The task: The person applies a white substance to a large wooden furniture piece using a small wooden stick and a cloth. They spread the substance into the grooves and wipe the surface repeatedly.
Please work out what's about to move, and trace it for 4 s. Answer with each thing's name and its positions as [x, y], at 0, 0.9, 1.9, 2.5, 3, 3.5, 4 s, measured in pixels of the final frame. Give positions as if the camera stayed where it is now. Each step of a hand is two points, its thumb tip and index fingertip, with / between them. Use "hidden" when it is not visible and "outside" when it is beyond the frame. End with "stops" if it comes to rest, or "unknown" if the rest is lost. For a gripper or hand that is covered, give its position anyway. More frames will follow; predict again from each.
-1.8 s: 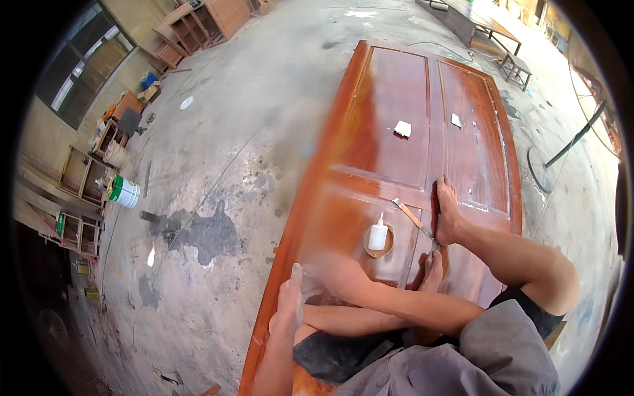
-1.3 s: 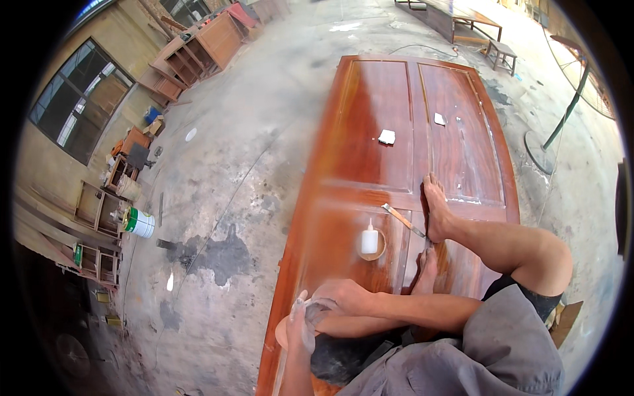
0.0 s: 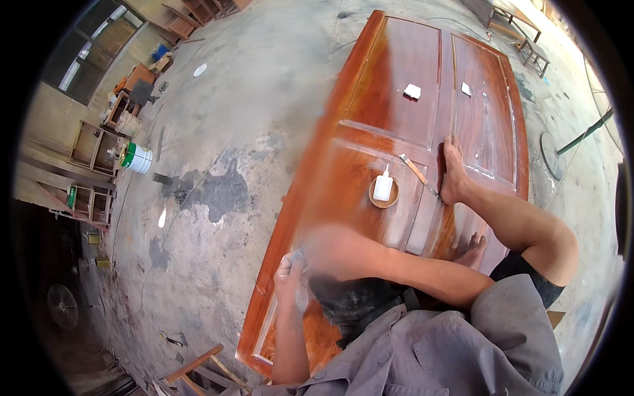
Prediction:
blue and white sanding cloth: [300, 262] [325, 262] hidden [305, 216] [303, 221] [314, 193] [326, 164]
left hand: [294, 254]/[302, 247] [303, 236]/[320, 230] [307, 258]/[302, 238] [303, 236]/[301, 214] [304, 242]/[305, 214] [306, 230]/[310, 209] [321, 171]/[323, 150]
right hand: [319, 266]/[314, 257] [332, 240]/[323, 233] [401, 172]/[395, 180] [371, 197]/[363, 178] stops

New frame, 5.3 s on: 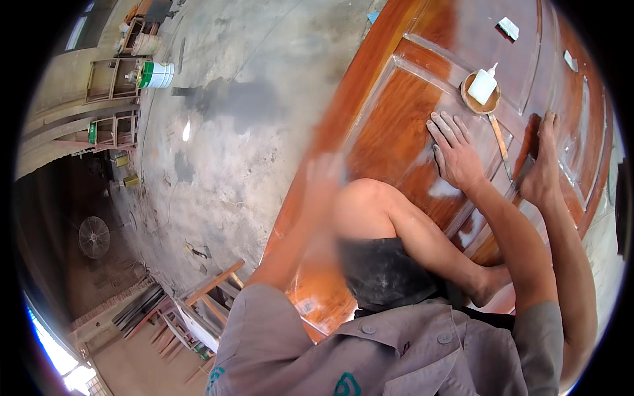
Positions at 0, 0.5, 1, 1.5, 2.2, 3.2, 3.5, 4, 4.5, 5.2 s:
blue and white sanding cloth: [340, 170] [364, 118] [386, 69] [384, 86] [383, 87] [411, 82] [408, 76] [390, 68] [379, 82] hidden
left hand: [346, 189]/[337, 160] [333, 185]/[341, 159] [377, 78]/[387, 60] [377, 93]/[388, 77] [371, 97]/[388, 76] [401, 79]/[409, 65] [396, 80]/[404, 65] [384, 79]/[391, 62] [371, 92]/[386, 71] [331, 194]/[342, 168]

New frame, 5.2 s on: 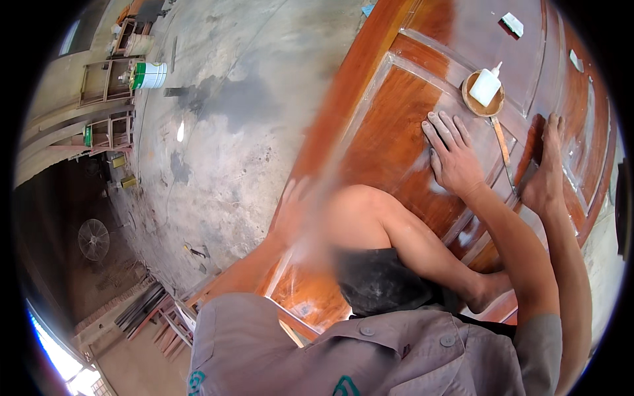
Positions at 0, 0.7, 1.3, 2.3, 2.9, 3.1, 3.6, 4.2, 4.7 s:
blue and white sanding cloth: hidden hidden [310, 225] [306, 166] [295, 237] [291, 225] [290, 245] [307, 206] [290, 233]
left hand: [321, 203]/[329, 176] [302, 244]/[305, 215] [308, 248]/[300, 219] [316, 194]/[312, 165] [309, 237]/[292, 218] [315, 228]/[297, 205] [315, 237]/[287, 218] [316, 227]/[303, 204] [311, 243]/[290, 222]

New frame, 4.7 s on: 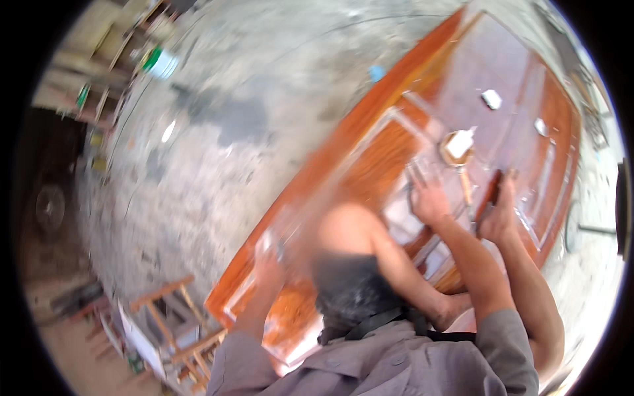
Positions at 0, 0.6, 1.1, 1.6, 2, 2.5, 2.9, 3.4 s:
blue and white sanding cloth: [269, 245] [267, 255] [271, 257] [286, 313] [272, 307] [224, 244] [311, 237] [405, 226]
left hand: [288, 258]/[273, 234] [281, 261]/[269, 243] [289, 267]/[274, 250] [298, 317]/[283, 299] [285, 313]/[274, 300] [228, 250]/[227, 246] [376, 209]/[376, 207] [402, 220]/[402, 214]
right hand: [415, 191]/[410, 166] [435, 190]/[428, 167] [571, 236]/[568, 229] [536, 270]/[538, 257] [503, 260]/[508, 245] [458, 203]/[465, 195] [460, 207]/[461, 203] [367, 181]/[351, 134]

